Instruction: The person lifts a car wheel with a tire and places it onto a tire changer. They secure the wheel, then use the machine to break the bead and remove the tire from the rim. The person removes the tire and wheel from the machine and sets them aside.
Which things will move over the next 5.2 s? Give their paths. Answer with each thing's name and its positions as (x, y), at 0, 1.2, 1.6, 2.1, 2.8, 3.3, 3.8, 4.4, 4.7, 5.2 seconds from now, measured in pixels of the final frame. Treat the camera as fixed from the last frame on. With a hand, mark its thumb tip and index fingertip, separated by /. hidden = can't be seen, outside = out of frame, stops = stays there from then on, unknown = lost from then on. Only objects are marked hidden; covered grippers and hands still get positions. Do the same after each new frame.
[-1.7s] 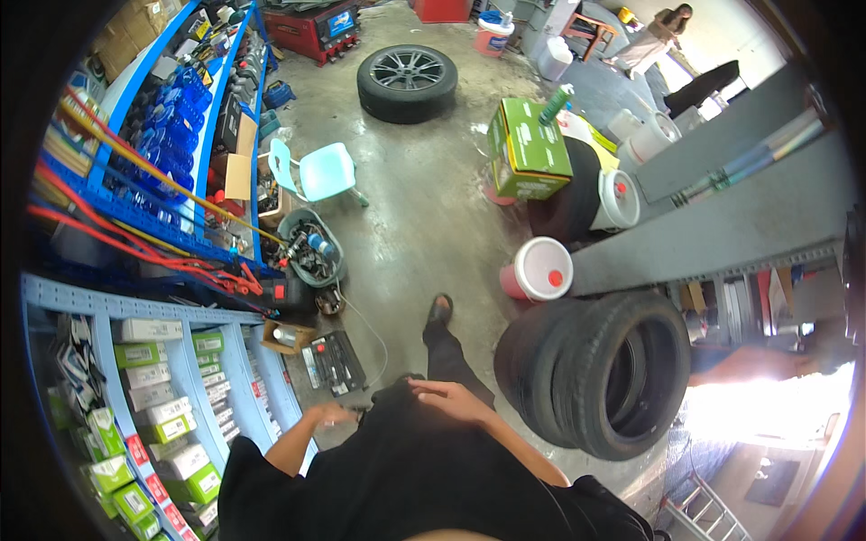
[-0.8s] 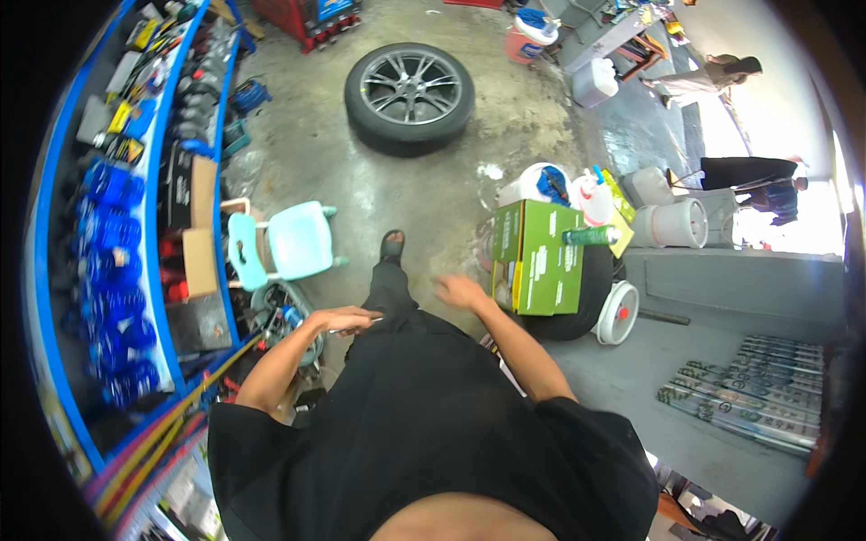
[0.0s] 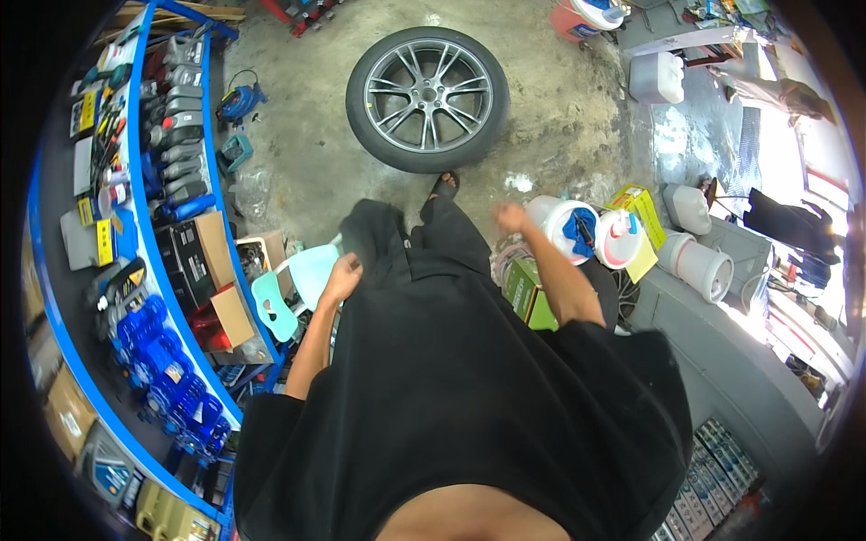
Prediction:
car wheel with black tire: (428, 99) (427, 103) (425, 109) (424, 94) (445, 25) (443, 3) outside outside outside outside
left hand: (359, 266)/(357, 267) (432, 143)/(408, 142) (436, 146)/(419, 147) (416, 116)/(402, 120) (411, 3)/outside outside outside outside/(374, 12) outside/(371, 5) outside
right hand: (489, 208)/(496, 212) (454, 125)/(463, 110) (452, 135)/(461, 127) (443, 110)/(452, 111) (480, 26)/(477, 36) outside/(502, 12) outside outside/(449, 15) outside/(449, 3) outside

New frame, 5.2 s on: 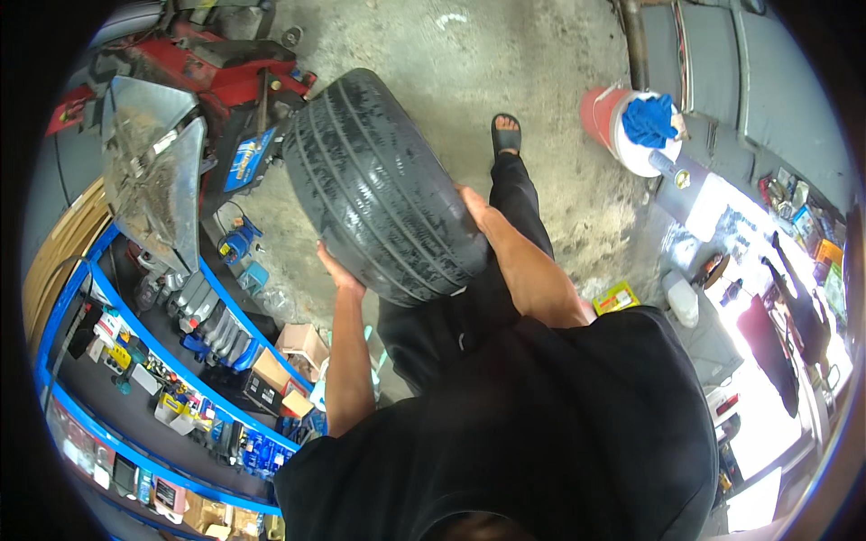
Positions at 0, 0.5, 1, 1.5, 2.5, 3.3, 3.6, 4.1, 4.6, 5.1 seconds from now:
car wheel with black tire: (386, 189) (423, 166) (419, 155) (420, 144) (356, 71) (359, 31) (350, 41) (326, 21) (303, 26) (284, 22)
left hand: (316, 240)/(343, 223) (357, 221)/(382, 206) (342, 216)/(364, 203) (329, 157)/(373, 150) (287, 134)/(317, 118) (263, 63)/(251, 58) (265, 65)/(251, 61) (289, 56)/(258, 64) (285, 56)/(253, 60) (229, 25)/(215, 26)
right hand: (448, 184)/(436, 194) (488, 157)/(477, 171) (479, 145)/(481, 160) (470, 130)/(463, 146) (418, 44)/(411, 62) (402, 51)/(411, 31) outside (225, 30)/(231, 29) outside unknown

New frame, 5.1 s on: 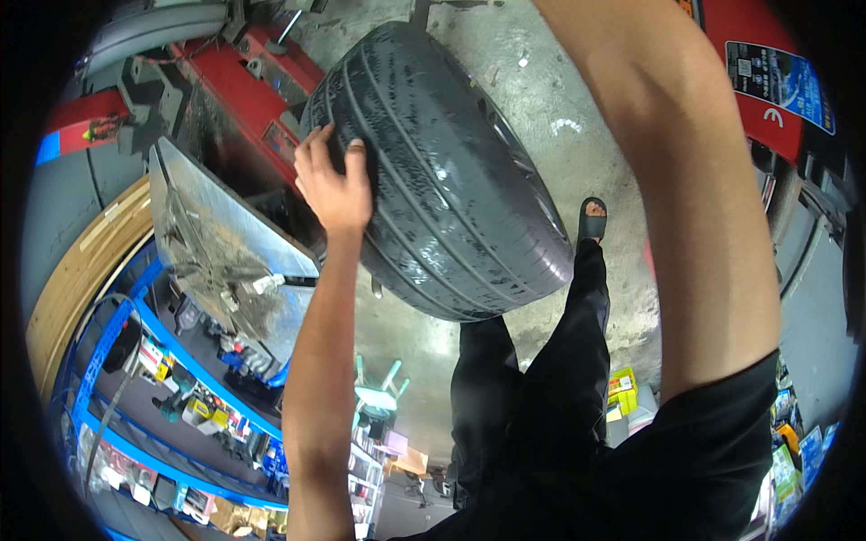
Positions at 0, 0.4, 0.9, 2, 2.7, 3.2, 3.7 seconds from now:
car wheel with black tire: (436, 173) (433, 151) (425, 149) (415, 140) (427, 148) (427, 154) (400, 175)
gray bead breaker arm with handle: (419, 14) outside (420, 1) outside outside outside outside
left hand: (356, 142)/(330, 124) (316, 98)/(306, 91) (314, 92)/(304, 87) (323, 90)/(310, 86) (312, 88)/(302, 82) (302, 100)/(297, 89) (302, 101)/(296, 93)

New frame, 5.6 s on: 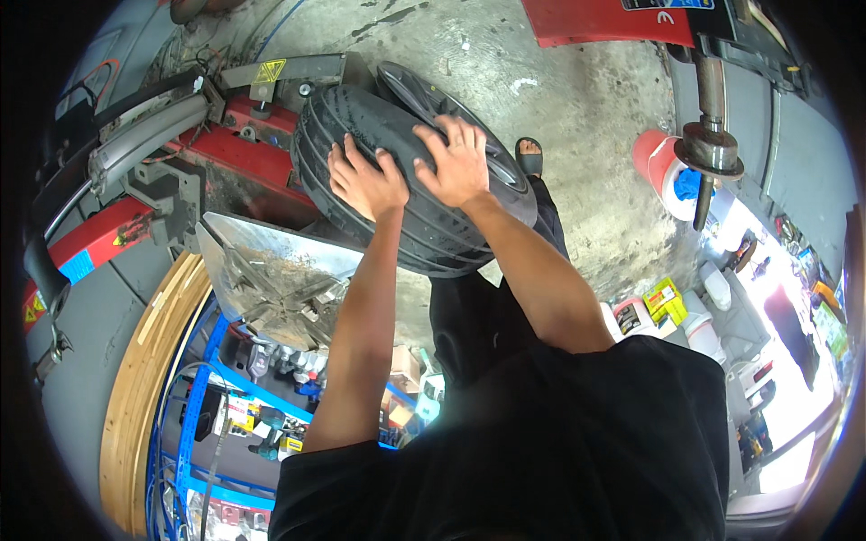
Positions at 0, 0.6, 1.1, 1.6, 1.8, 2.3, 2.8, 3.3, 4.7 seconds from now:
car wheel with black tire: (413, 176) (411, 174) (437, 152) (409, 176) (408, 176) (420, 173) (430, 157) (466, 179) (463, 186)
left hand: (379, 147)/(346, 134) (390, 145)/(355, 132) (408, 230)/(390, 224) (424, 282)/(436, 265) (426, 276)/(436, 259) (437, 278)/(443, 261) (451, 252)/(459, 233) (424, 279)/(440, 249) (425, 289)/(439, 268)
right hand: (417, 159)/(420, 125) (423, 159)/(426, 125) (447, 141)/(452, 108) (484, 156)/(482, 159) (485, 155)/(488, 163) (497, 163)/(508, 155) (504, 149)/(512, 146) (515, 165)/(526, 169) (527, 165)/(528, 173)

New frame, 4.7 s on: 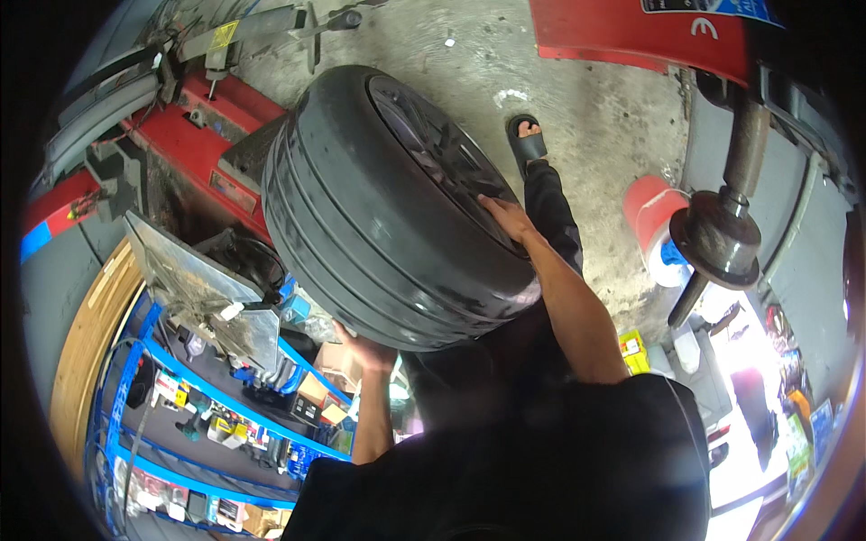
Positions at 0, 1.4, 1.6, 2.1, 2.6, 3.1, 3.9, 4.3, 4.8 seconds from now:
car wheel with black tire: (401, 208) (370, 203) (364, 191) (339, 155) (335, 153) (340, 150) (327, 153) (324, 161) (305, 171)
gray bead breaker arm with handle: (273, 23) (257, 23) (258, 16) (253, 3) (251, 2) (254, 0) (248, 9) (248, 20) (250, 32)
left hand: (334, 319)/(359, 296) (354, 240)/(314, 212) (355, 223)/(311, 198) (254, 124)/(240, 113) (243, 99)/(237, 95) (237, 91)/(232, 91) (239, 116)/(231, 109) (243, 129)/(234, 118) (249, 135)/(237, 123)
right hand: (482, 196)/(487, 202) (312, 15)/(328, 1) outside outside outside outside outside outside (283, 219)/(275, 183)

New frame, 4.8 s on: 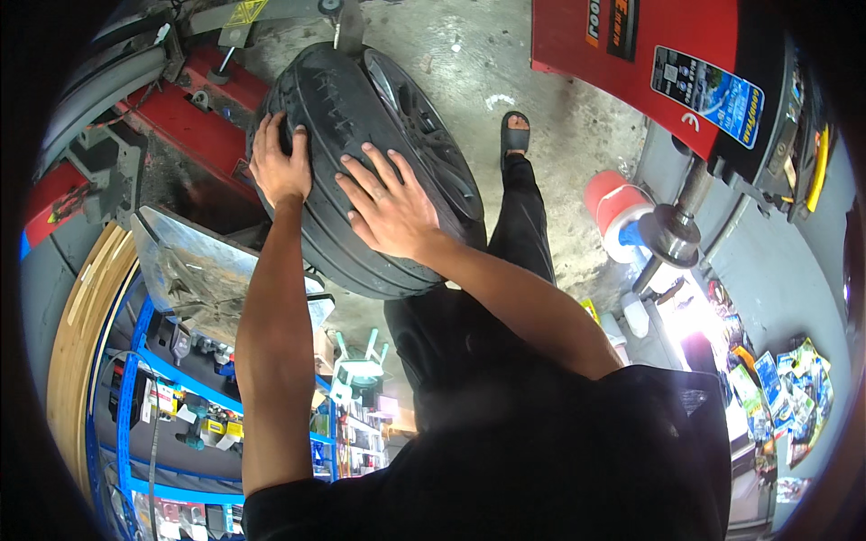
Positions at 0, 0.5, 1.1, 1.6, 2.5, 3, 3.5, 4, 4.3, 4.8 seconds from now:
car wheel with black tire: (368, 170) (366, 175) (362, 181) (384, 184) (386, 178) (381, 169) (412, 189) (432, 204) (491, 179) (486, 185)
gray bead breaker arm with handle: (294, 11) (294, 11) (294, 11) (294, 11) (294, 11) (309, 11) (322, 4) stops
right hand: (354, 215)/(346, 181) (352, 214)/(342, 177) (358, 214)/(346, 188) (360, 216)/(352, 188) (385, 42)/(413, 6) outside (456, 19)/(484, 6) (501, 213)/(492, 216) (571, 192)/(547, 189) (567, 225)/(543, 210)

